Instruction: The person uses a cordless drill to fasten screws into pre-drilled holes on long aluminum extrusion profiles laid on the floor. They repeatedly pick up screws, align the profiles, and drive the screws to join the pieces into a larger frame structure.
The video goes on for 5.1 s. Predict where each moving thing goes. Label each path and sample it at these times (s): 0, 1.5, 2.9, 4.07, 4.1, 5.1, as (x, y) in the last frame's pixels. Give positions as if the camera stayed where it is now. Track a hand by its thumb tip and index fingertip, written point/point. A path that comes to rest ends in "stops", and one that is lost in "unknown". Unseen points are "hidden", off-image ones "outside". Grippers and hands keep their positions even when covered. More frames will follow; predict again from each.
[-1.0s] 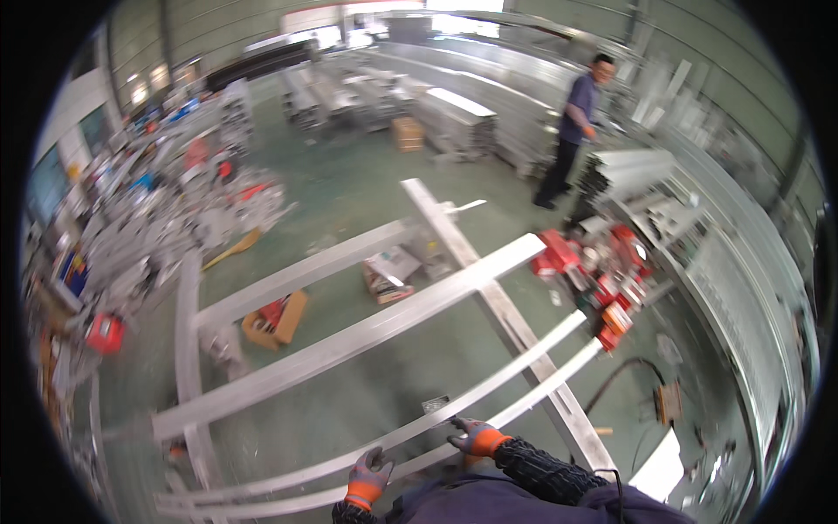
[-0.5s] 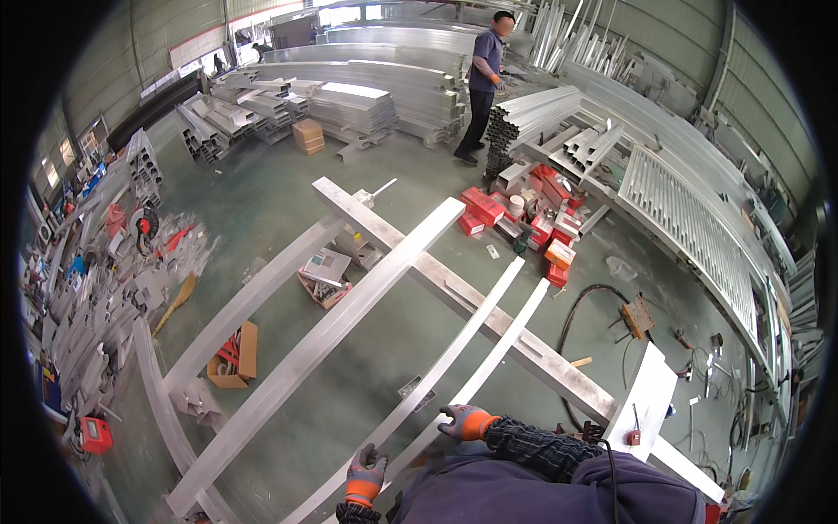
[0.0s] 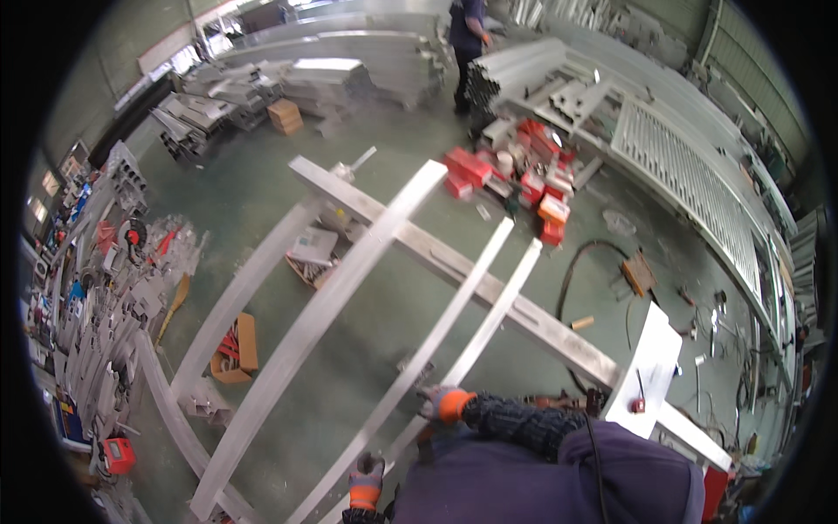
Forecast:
narrow aluminum profile with drilled holes: (398, 390) (398, 390) (309, 429) (278, 325) (269, 325) (265, 327)
narrow aluminum profile with drilled holes: (418, 423) (418, 423) (418, 423) (384, 425) (378, 425) (402, 430)
left hand: (382, 461)/(369, 454) (339, 478)/(350, 480) (281, 448)/(285, 443) (232, 363)/(244, 359) (229, 363)/(243, 360) (373, 489)/(356, 481)
right hand: (420, 414)/(424, 393) (422, 392)/(433, 394) (382, 335)/(382, 343) (419, 398)/(433, 385) (417, 394)/(431, 380) (432, 390)/(440, 395)

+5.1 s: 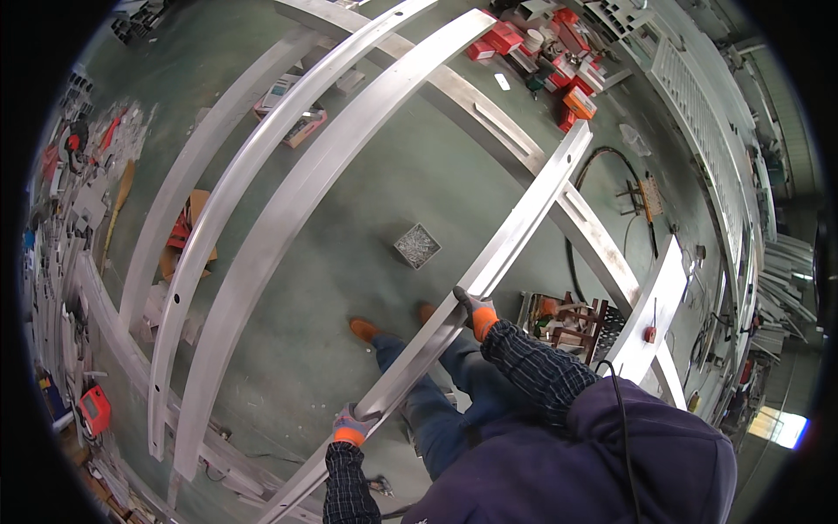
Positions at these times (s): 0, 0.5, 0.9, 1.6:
narrow aluminum profile with drilled holes: (427, 346) (387, 388) (384, 377) (314, 308)
left hand: (380, 416)/(354, 404) (353, 421)/(336, 438) (343, 414)/(355, 401) (294, 335)/(291, 322)
right hand: (456, 287)/(459, 292) (474, 272)/(461, 282) (475, 249)/(462, 262) (421, 172)/(413, 180)

